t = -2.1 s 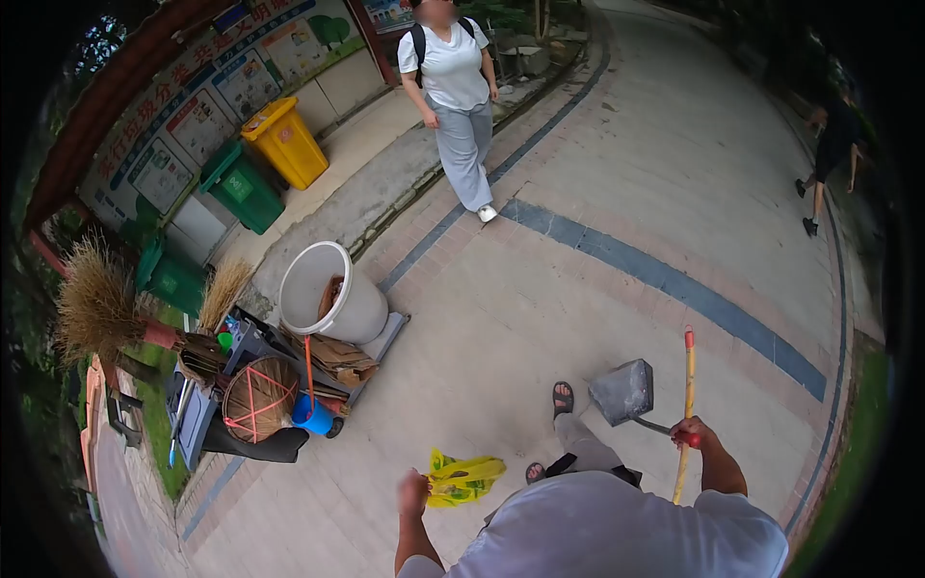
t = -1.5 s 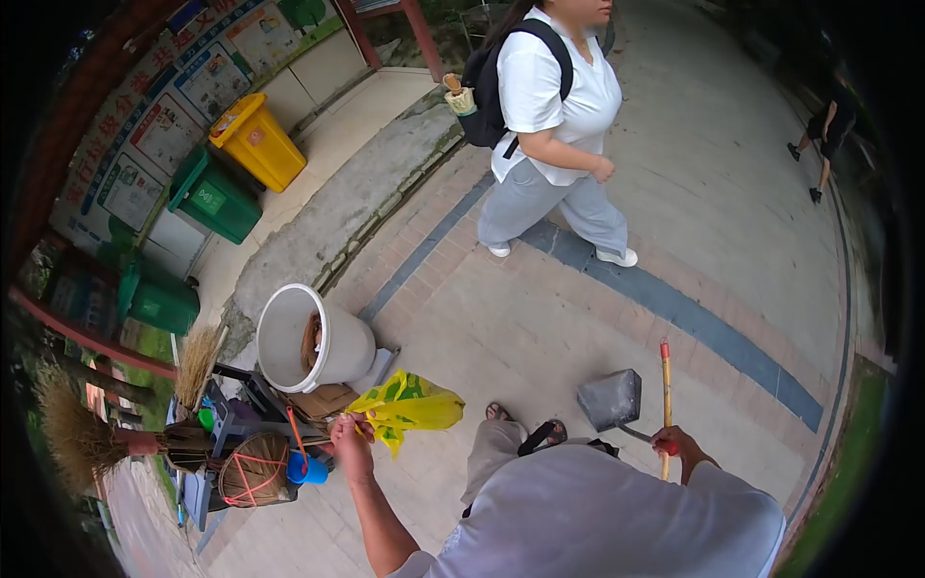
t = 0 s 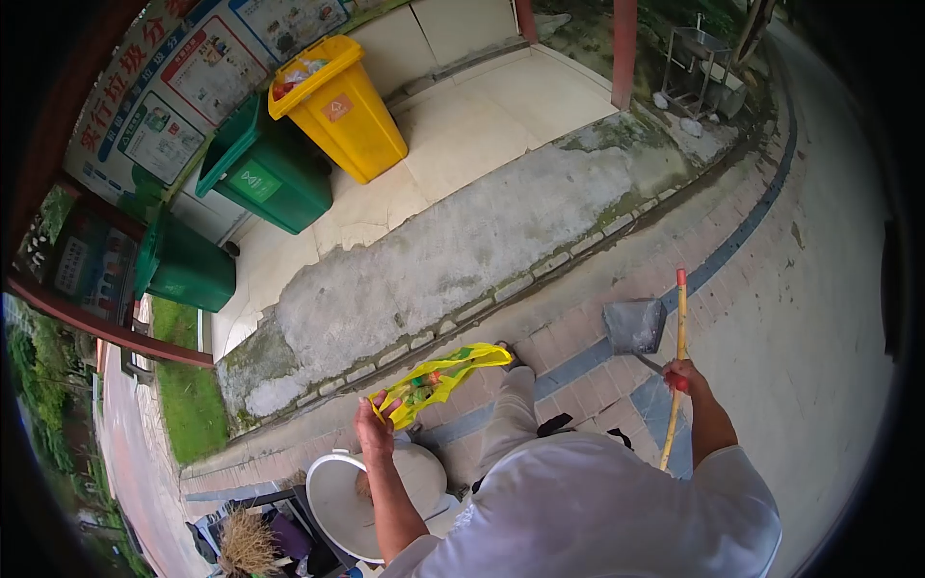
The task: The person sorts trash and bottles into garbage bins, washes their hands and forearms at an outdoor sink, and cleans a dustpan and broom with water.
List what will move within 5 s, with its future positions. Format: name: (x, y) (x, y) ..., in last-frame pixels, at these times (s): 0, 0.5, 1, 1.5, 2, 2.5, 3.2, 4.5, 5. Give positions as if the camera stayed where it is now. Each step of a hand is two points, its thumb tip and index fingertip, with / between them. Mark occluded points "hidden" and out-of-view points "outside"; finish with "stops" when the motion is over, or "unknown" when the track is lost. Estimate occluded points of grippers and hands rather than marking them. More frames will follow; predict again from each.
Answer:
yellow plastic bag with green print: (434, 381) (397, 292) (366, 198) (367, 154) (360, 151) (344, 129) (348, 108) (299, 48) (303, 41)
dark long-handled dustpan: (634, 327) (561, 226) (502, 147) (459, 107) (429, 92) (428, 110) (436, 117) stops
orange broom with wooden handle: (678, 397) (615, 239) (534, 124) (493, 78) (449, 56) (445, 68) (424, 41) (360, 38) (360, 38)
left hand: (360, 397)/(378, 396) (328, 287)/(344, 293) (305, 219)/(323, 216) (321, 179)/(339, 172) (321, 170)/(339, 161) (301, 116)/(319, 112) (308, 114)/(323, 113) (277, 47)/(282, 62) (296, 37)/(296, 51)
right hand: (672, 366)/(666, 372) (590, 207)/(590, 216) (512, 106)/(513, 111) (461, 66)/(463, 70) (422, 49)/(425, 53) (425, 67)/(428, 67) (401, 38)/(404, 38) (349, 36)/(347, 36) (337, 103)/(340, 106)

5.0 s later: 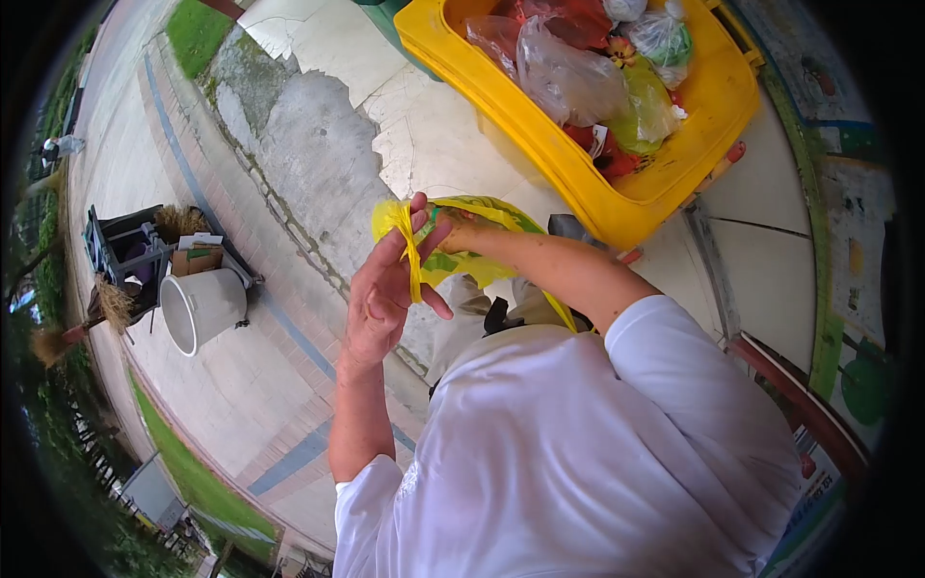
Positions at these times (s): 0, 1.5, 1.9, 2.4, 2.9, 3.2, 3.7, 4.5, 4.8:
yellow plastic bag with green print: (470, 238) (403, 221) (443, 221) (471, 228) (498, 236) (459, 231) (410, 217) (445, 226) (457, 240)
small clear bottle with teal cap: (431, 221) (589, 269) (582, 254) stops
green soda can: hidden hidden (466, 213) (491, 227) (512, 240) (523, 246) (611, 272) hidden hidden
clear cola bottle with red label: hidden hidden (516, 206) (510, 210) (505, 215) (502, 217) (502, 217) (501, 217) (482, 227)
left hand: (375, 310)/(413, 208) (340, 216)/(368, 199) (395, 234)/(415, 199) (504, 301)/(514, 213) (446, 260)/(473, 217) (425, 240)/(445, 222) (359, 211)/(382, 206) (382, 251)/(411, 209) (432, 306)/(462, 227)
right hand: (420, 235)/(421, 236) (610, 291)/(613, 308) (541, 284)/(539, 286) (455, 229)/(450, 224) (476, 256)/(454, 227) (551, 285)/(565, 269) (620, 278)/(616, 295) (472, 261)/(475, 264) (437, 234)/(433, 230)

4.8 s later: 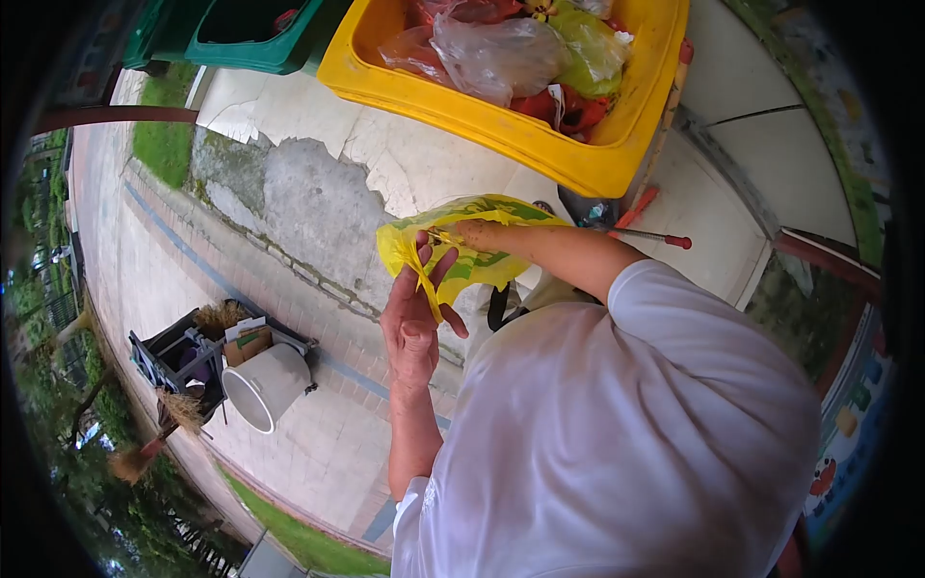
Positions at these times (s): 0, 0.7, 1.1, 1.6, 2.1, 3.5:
yellow plastic bag with green print: (462, 249) (466, 259) (461, 241) (419, 246) (367, 73) (517, 76)
clear cola bottle with red label: (467, 232) (463, 246) (448, 240) (653, 137) (746, 185) (644, 205)
left hand: (409, 331)/(429, 247) (383, 393)/(417, 257) (400, 337)/(411, 248) (140, 473)/(196, 225) unknown
right hand: (442, 250)/(438, 247) (455, 254)/(455, 244) (450, 265)/(452, 248) (717, 213)/(687, 175) (756, 234)/(744, 219) (644, 220)/(642, 232)

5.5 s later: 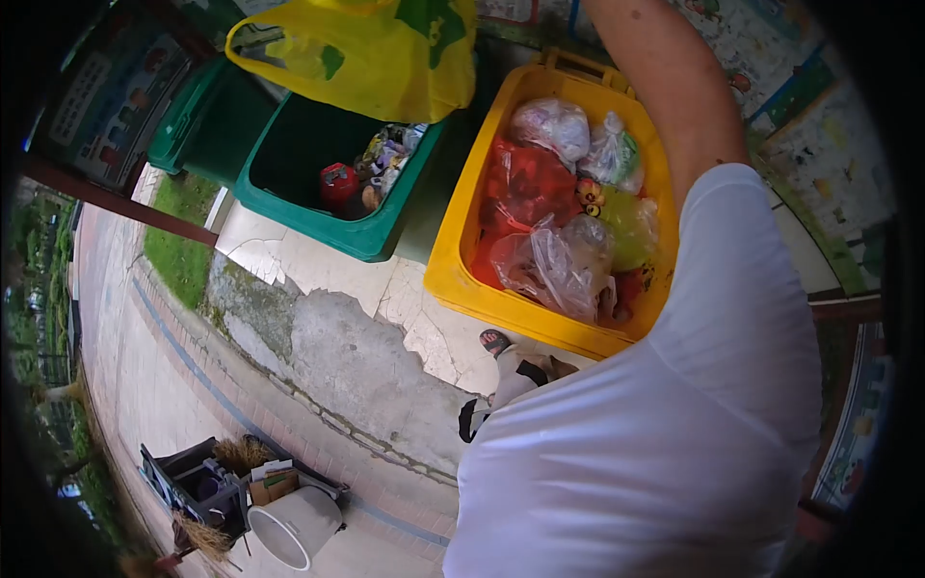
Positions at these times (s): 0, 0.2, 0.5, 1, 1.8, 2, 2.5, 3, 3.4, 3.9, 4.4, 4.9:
dark long-handled dustpan: (685, 365) (685, 365) (685, 365) (685, 365) (685, 365) (685, 365) (636, 361) (623, 342) (623, 342) (623, 342) (623, 342) (630, 347)
orange broom with wooden handle: (707, 279) (707, 279) (707, 279) (707, 279) (707, 279) (707, 279) (707, 279) (707, 294) (771, 338) (782, 387) (753, 378) (744, 386)
green soda can: (604, 321) (604, 321) (604, 321) (604, 321) (604, 321) (604, 321) (604, 321) (604, 321) (604, 321) (604, 321) (604, 321) (696, 350)
filled red plastic bag: (528, 184) (528, 184) (528, 184) (542, 187) (633, 278) (630, 278) (641, 281) stops

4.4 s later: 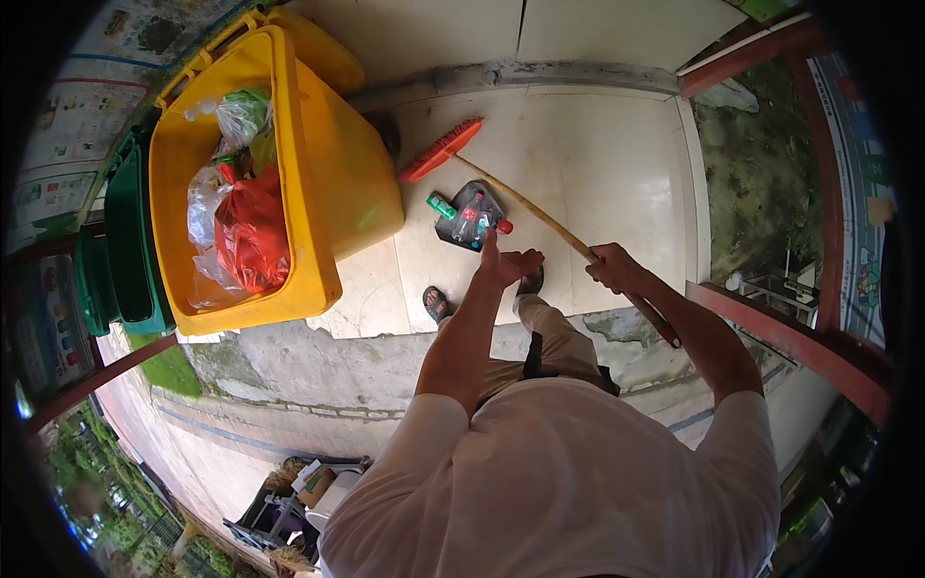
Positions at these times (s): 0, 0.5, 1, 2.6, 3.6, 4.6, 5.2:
dark long-handled dustpan: (470, 218) (477, 219) (494, 210) (682, 401) (722, 408) (743, 385) (741, 381)
orange broom with wooden handle: (546, 220) (582, 220) (668, 307) (567, 536) (654, 545) (787, 457) (826, 421)
small clear bottle with teal cap: (480, 228) (484, 233) (477, 218) (682, 399) (719, 414) (741, 395) (741, 392)
green soda can: (441, 207) (450, 220) (485, 177) (693, 369) (725, 376) (734, 353) (723, 358)
clear cola bottle with red label: (468, 218) (477, 222) (487, 212) (680, 402) (722, 410) (743, 387) (741, 383)
left hand: (484, 229)/(519, 255) (506, 250)/(504, 252) (441, 355)/(435, 348) (684, 441)/(681, 437) (728, 464)/(727, 462) (752, 454)/(751, 453) (764, 442)/(763, 441)
right hand: (589, 271)/(595, 270) (636, 286)/(630, 269) (663, 411)/(662, 400) (534, 526)/(530, 526) (636, 535)/(636, 537) (756, 485)/(755, 485) (811, 416)/(811, 413)

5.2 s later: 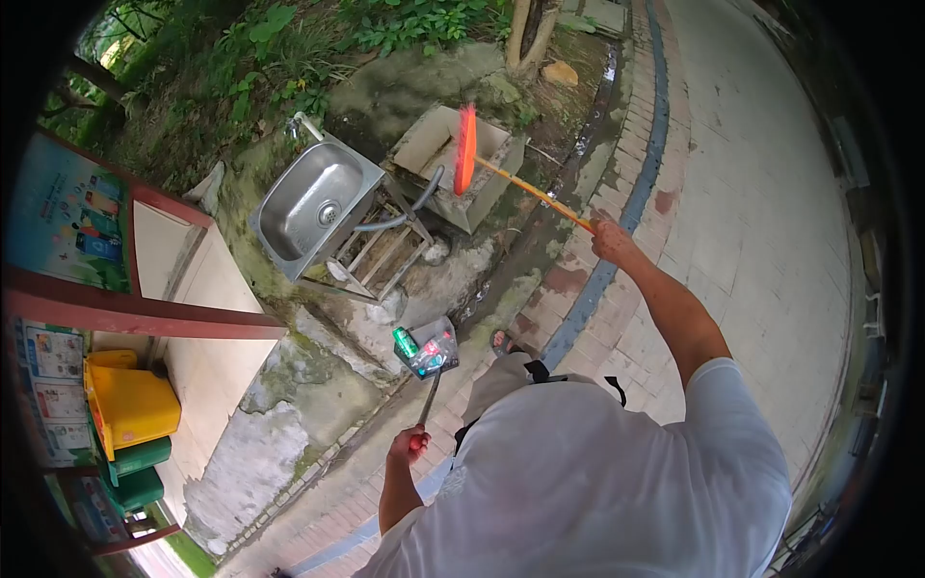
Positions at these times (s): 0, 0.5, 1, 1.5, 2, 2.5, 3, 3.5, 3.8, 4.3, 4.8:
dark long-handled dustpan: (428, 348) (433, 312) (444, 304) (419, 310) (400, 309) (408, 288) (420, 293) (411, 252) (433, 220) (444, 219) (384, 292)
orange broom with wooden handle: (546, 199) (504, 129) (496, 99) (417, 94) (285, 54) (285, 54) (285, 54) (484, 128) (503, 135) (485, 111) (513, 116)
small clear bottle with teal cap: (432, 364) (440, 327) (461, 311) (435, 316) (414, 313) (419, 295) (428, 306) (415, 267) (431, 234) (443, 235) (389, 306)
green soda can: (406, 342) (408, 315) (424, 317) (402, 325) (381, 321) (387, 297) (396, 300) (388, 250) (405, 212) (431, 202) (375, 275)
clear cola bottle with red label: (429, 351) (434, 316) (447, 304) (421, 310) (404, 309) (411, 289) (423, 295) (414, 256) (431, 221) (444, 222) (387, 295)
left hand: (421, 430)/(423, 428) (452, 417)/(454, 414) (496, 397)/(499, 395) (483, 384)/(484, 382) (500, 384)/(499, 384) (492, 371)/(488, 369) (494, 396)/(491, 388) (460, 380)/(461, 373) (454, 361)/(454, 357) (481, 351)/(483, 352) (408, 345)/(416, 352)
right hand: (598, 238)/(595, 233) (544, 168)/(550, 171) (556, 131)/(558, 134) (446, 135)/(458, 136) (284, 131)/(289, 124) (290, 92)/(292, 96) (291, 174)/(296, 178) (550, 138)/(559, 131) (578, 160)/(584, 150) (553, 144)/(549, 142) (596, 126)/(599, 125)

